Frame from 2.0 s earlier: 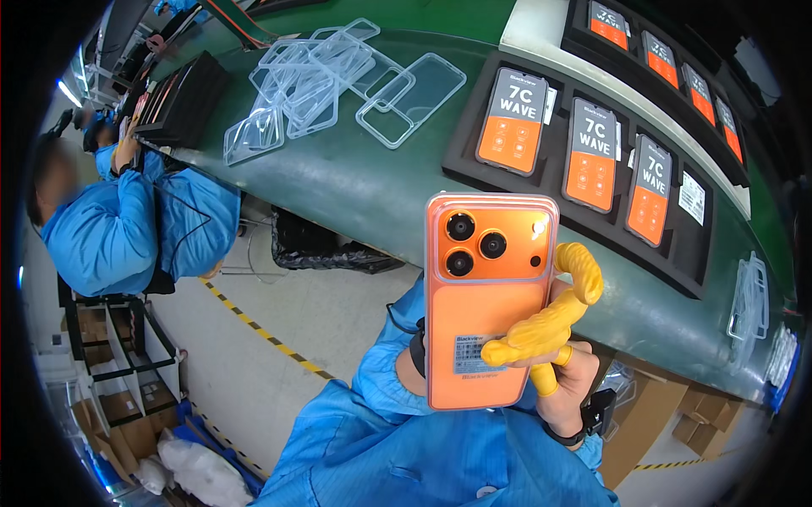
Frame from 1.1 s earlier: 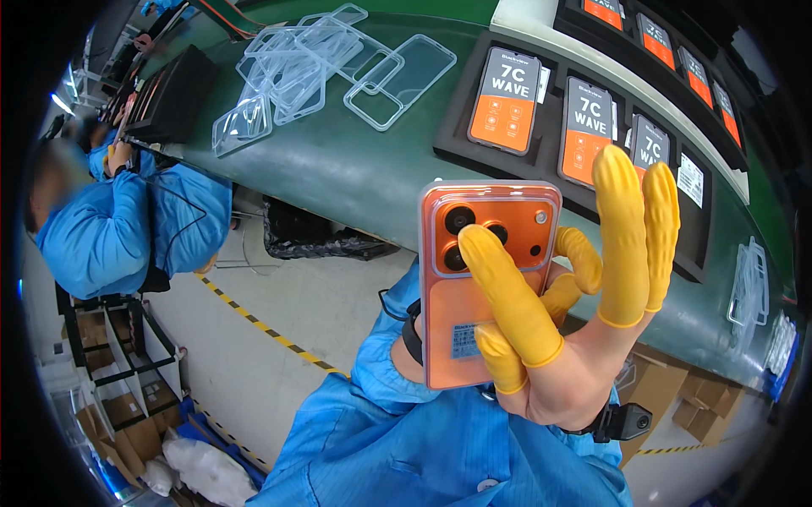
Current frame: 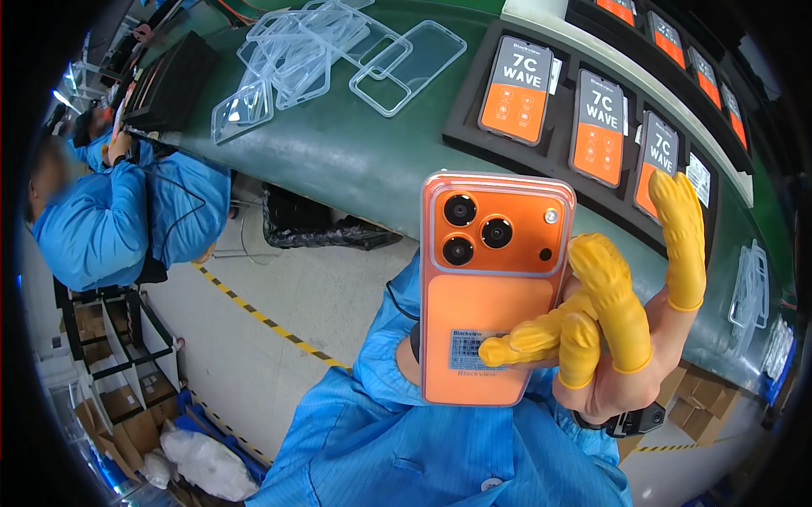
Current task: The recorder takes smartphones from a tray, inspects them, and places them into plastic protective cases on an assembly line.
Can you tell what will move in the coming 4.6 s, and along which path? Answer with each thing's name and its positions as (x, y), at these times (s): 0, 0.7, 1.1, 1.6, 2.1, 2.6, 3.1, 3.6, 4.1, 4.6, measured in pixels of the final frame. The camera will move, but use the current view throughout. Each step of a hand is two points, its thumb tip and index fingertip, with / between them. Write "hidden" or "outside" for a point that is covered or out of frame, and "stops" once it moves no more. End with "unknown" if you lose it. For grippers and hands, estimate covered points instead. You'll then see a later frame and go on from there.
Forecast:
orange smartphone in clear case: (490, 292) (496, 298) (506, 301) (498, 309) (498, 302) (502, 299) (503, 300) (513, 309) (512, 312) (507, 306)
left hand: (489, 215)/(551, 199) (517, 266)/(565, 266) (530, 284)/(574, 278) (524, 250)/(573, 252) (519, 259)/(571, 274) (505, 244)/(557, 268) (514, 247)/(561, 269) (538, 276)/(572, 299) (533, 269)/(574, 303) (533, 247)/(580, 291)
right hand: (557, 312)/(593, 239) (589, 299)/(600, 224) (598, 295)/(602, 228) (590, 318)/(603, 245) (581, 295)/(584, 240) (576, 273)/(578, 228) (575, 269)/(579, 227) (584, 185)/(609, 126) (588, 159)/(603, 97) (641, 169)/(665, 118)

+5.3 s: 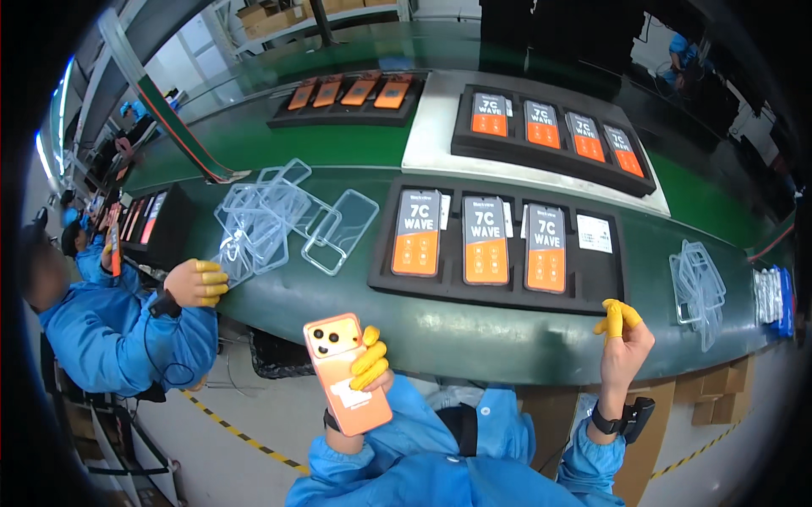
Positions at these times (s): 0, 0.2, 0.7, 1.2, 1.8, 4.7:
orange smartphone in clear case: (348, 374) (328, 372) (311, 306) (89, 423) hidden (71, 267)
left hand: (341, 332)/(363, 341) (325, 339)/(341, 347) (300, 278)/(329, 279) (91, 393)/(85, 369) unknown
right hand: (612, 308)/(607, 304) (605, 284)/(604, 278) (567, 241)/(564, 241) (238, 354)/(241, 352) unknown

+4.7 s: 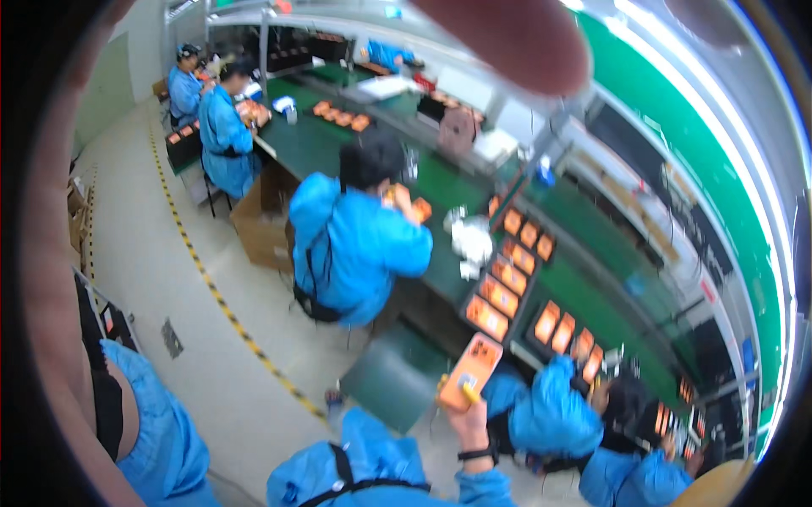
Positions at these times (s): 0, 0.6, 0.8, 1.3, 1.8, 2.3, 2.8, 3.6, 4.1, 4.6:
orange smartphone in clear case: (471, 371) (435, 278) (436, 273) (441, 287) (437, 284) (437, 288) (447, 287) (441, 258) (431, 215) (431, 215)
left hand: (92, 175)/(90, 96) (200, 137)/(214, 65) (353, 194)/(358, 169) unknown
right hand: (468, 388)/(458, 374) (445, 309)/(436, 302) (443, 314)/(444, 309) (446, 317)/(446, 314) (445, 313)/(446, 310) (446, 318)/(445, 312) (446, 317)/(445, 313) (437, 294)/(441, 288) (413, 362)/(407, 353) (408, 396)/(406, 385)

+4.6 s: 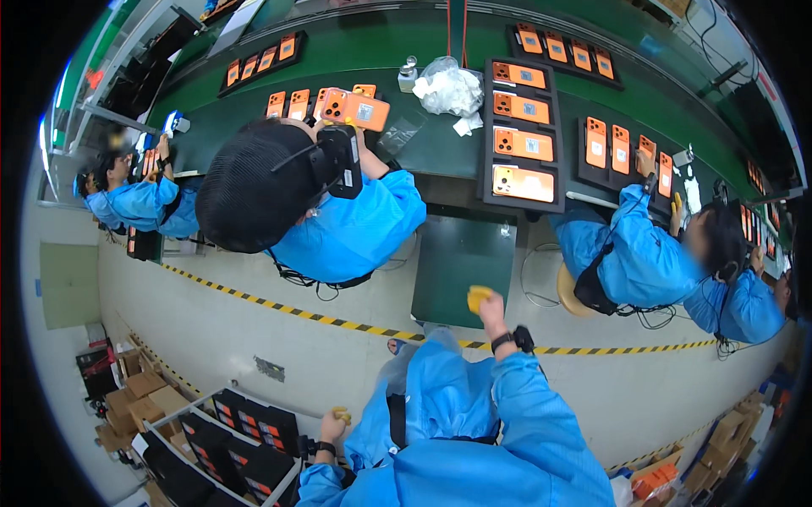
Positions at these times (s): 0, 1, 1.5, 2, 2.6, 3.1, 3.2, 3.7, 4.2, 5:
left hand: (346, 415)/(343, 407) (351, 426)/(353, 422) (353, 416)/(356, 412) (355, 403)/(357, 400) (340, 395)/(345, 388) stops
right hand: (481, 301)/(473, 289) (448, 207)/(451, 202) (454, 313)/(449, 307) (487, 346)/(482, 342) (473, 338)/(466, 332) (477, 344)/(471, 338) (477, 343)/(472, 337) stops

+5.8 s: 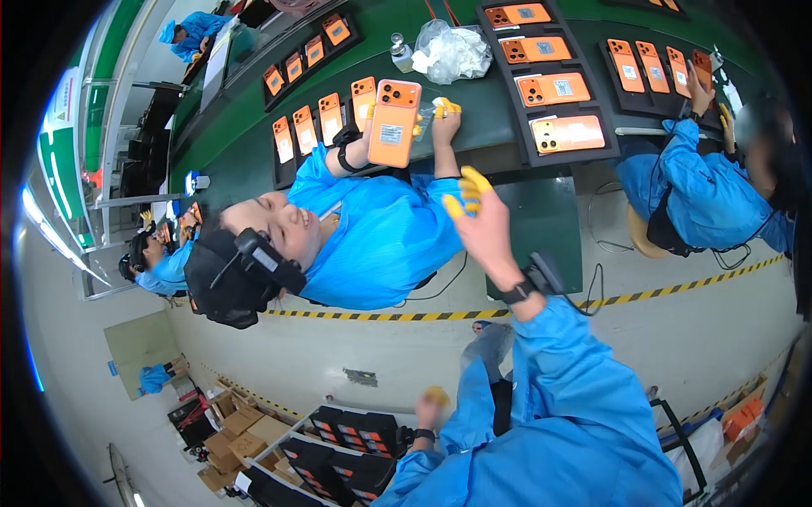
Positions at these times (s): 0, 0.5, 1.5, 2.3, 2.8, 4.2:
orange smartphone in clear case: (393, 123) (405, 118) (769, 393) hidden hidden hidden
left hand: (438, 397)/(440, 389) (443, 407)/(444, 397) (519, 399)/(518, 395) (703, 308)/(697, 303) (775, 264)/(773, 263) unknown
right hand: (451, 195)/(474, 172) (393, 157)/(425, 143) (739, 405)/(764, 394) unknown

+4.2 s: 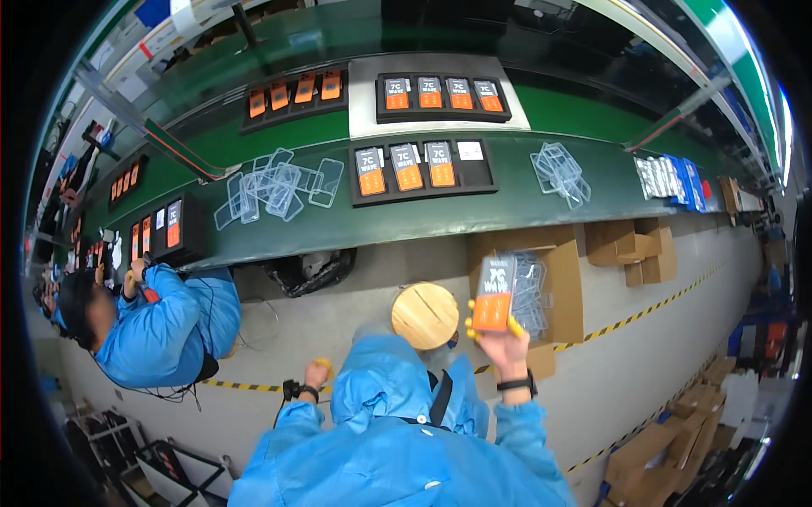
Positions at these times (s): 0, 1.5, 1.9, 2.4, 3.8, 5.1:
orange smartphone in clear case: (495, 293) (481, 177) (483, 177) (484, 180) (495, 176) (495, 187)
left hand: (327, 364)/(326, 363) (351, 329)/(353, 332) (350, 320)/(350, 321) (357, 318)/(356, 321) (349, 228)/(348, 222) (343, 223)/(340, 218)
right hand: (515, 315)/(489, 298) (500, 188)/(478, 190) (496, 187)/(478, 192) (495, 189)/(485, 197) (502, 187)/(495, 196) (513, 214)/(477, 197)

